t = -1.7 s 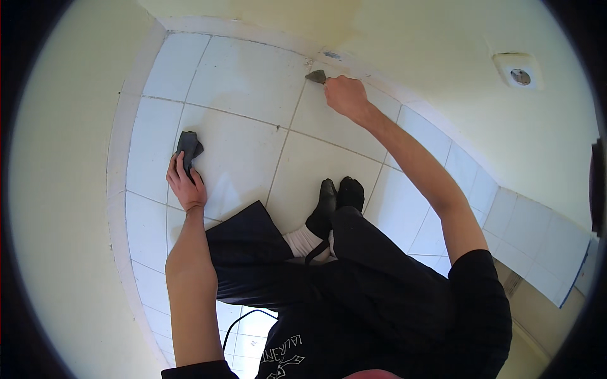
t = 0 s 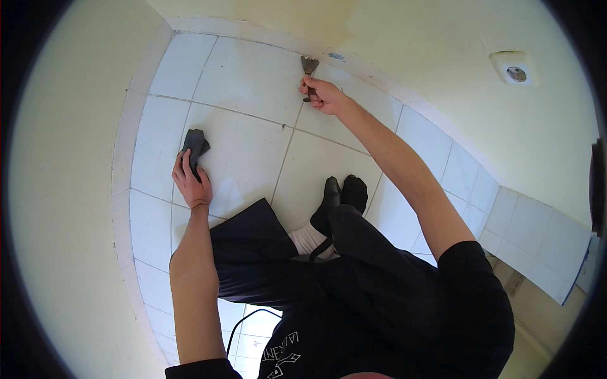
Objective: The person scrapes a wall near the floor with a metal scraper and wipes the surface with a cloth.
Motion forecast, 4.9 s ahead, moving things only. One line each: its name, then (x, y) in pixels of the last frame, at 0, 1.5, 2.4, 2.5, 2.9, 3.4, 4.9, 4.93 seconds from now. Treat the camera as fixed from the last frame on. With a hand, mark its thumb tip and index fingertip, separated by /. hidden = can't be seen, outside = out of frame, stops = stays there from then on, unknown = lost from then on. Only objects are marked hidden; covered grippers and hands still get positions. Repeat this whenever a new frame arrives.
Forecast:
metal scraper: (308, 77) (308, 79) (313, 74) (319, 76) (319, 85) (326, 99) stops
right hand: (304, 76)/(302, 83) (305, 78)/(302, 87) (312, 81)/(315, 86) (313, 86)/(315, 90) (315, 98)/(315, 102) (322, 116)/(322, 118) (318, 95)/(317, 103) (317, 93)/(316, 102)

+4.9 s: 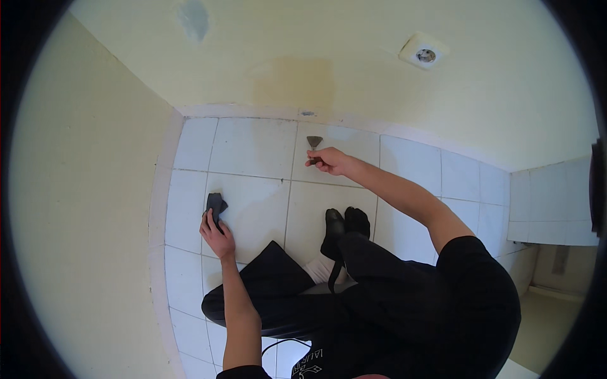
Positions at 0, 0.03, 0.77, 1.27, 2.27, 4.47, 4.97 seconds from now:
metal scraper: (314, 149) (313, 148) (297, 137) (286, 138) (283, 138) (297, 136) (298, 135)
right hand: (307, 150)/(309, 156) (306, 149)/(308, 156) (292, 139)/(293, 145) (279, 137)/(281, 141) (277, 141)/(278, 148) (296, 138)/(292, 145) (297, 136)/(293, 143)

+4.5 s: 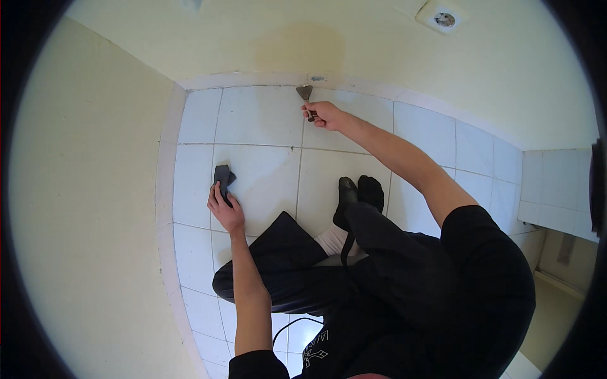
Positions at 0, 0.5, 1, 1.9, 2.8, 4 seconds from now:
metal scraper: (307, 101) (308, 101) (307, 102) (305, 100) (356, 117) (402, 149)
dark gray cloth: hidden hidden (225, 178) (225, 178) (228, 181) (256, 107)
right hand: (306, 103)/(302, 111) (307, 101)/(303, 109) (306, 103)/(300, 108) (302, 102)/(298, 106) (362, 127)/(364, 123) (404, 156)/(403, 152)

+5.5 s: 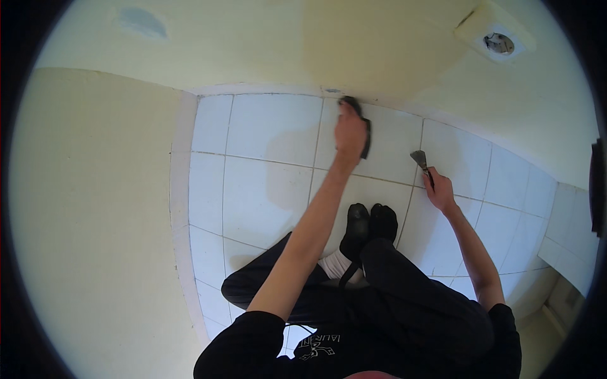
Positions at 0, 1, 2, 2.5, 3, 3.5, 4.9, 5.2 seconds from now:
metal scraper: (425, 168) (423, 167) (424, 166) (423, 167) (461, 185) (458, 193) (465, 189) (474, 175)
dark gray cloth: (359, 121) (241, 171) (303, 147) (231, 163) (434, 175) (306, 132) (343, 137) (437, 152)
left hand: (362, 123)/(344, 104) (236, 164)/(223, 151) (293, 143)/(303, 142) (224, 153)/(212, 147) (429, 185)/(438, 164) (306, 121)/(308, 103) (341, 129)/(329, 109) (440, 159)/(441, 141)
right hand: (425, 176)/(428, 173) (424, 176)/(426, 172) (424, 175)/(425, 170) (424, 175)/(425, 172) (452, 187)/(450, 191) (456, 194)/(454, 200) (461, 191)/(458, 195) (469, 175)/(465, 179)

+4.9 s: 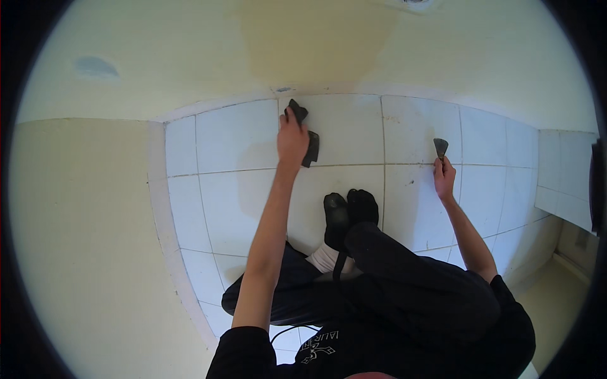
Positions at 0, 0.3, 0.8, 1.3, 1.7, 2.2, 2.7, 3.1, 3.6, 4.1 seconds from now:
metal scraper: (441, 157) (446, 140) (438, 137) (421, 148) (438, 133) (442, 131) (445, 125) (414, 133) (476, 136) (460, 123)
dark gray cloth: (305, 133) (404, 127) (362, 141) (346, 149) (410, 149) (348, 105) (420, 156) (375, 144) (439, 157) (422, 147)
left hand: (302, 126)/(287, 109) (408, 133)/(406, 116) (355, 137)/(349, 111) (353, 165)/(340, 137) (406, 147)/(395, 122) (359, 117)/(346, 96) (415, 147)/(413, 135) (367, 144)/(374, 125) (413, 163)/(398, 146) (424, 162)/(408, 135)
right hand: (437, 160)/(435, 165) (440, 142)/(437, 147) (432, 139)/(429, 144) (417, 153)/(418, 156) (431, 136)/(426, 138) (435, 135)/(430, 138) (438, 129)/(433, 134) (412, 129)/(399, 138) (463, 142)/(461, 141) (439, 136)/(457, 142)

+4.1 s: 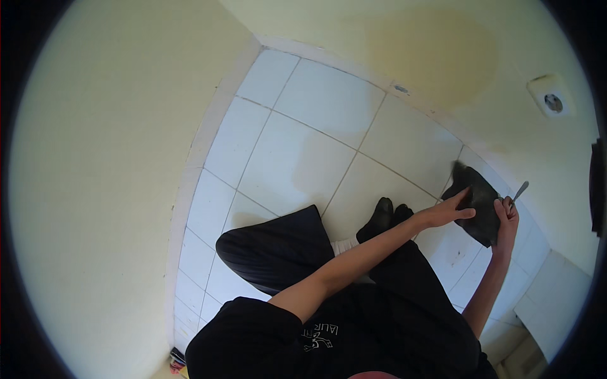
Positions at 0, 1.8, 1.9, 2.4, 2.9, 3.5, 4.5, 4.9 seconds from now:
metal scraper: (514, 199) (417, 139) (410, 134) (300, 74) (226, 170) (229, 154) (231, 155) (200, 215)
dark gray cloth: (477, 202) (415, 135) (408, 129) (299, 63) (223, 154) (227, 164) (233, 156) (207, 201)
left hand: (474, 214)/(467, 187) (231, 243)/(230, 242) (233, 241)/(231, 241) (236, 242)/(234, 243) stops
right hand: (495, 200)/(504, 213) (415, 156)/(417, 140) (408, 147)/(409, 132) (305, 79)/(297, 69) (231, 171)/(222, 169) (232, 156)/(233, 152) (231, 166)/(230, 157) (208, 219)/(202, 212)

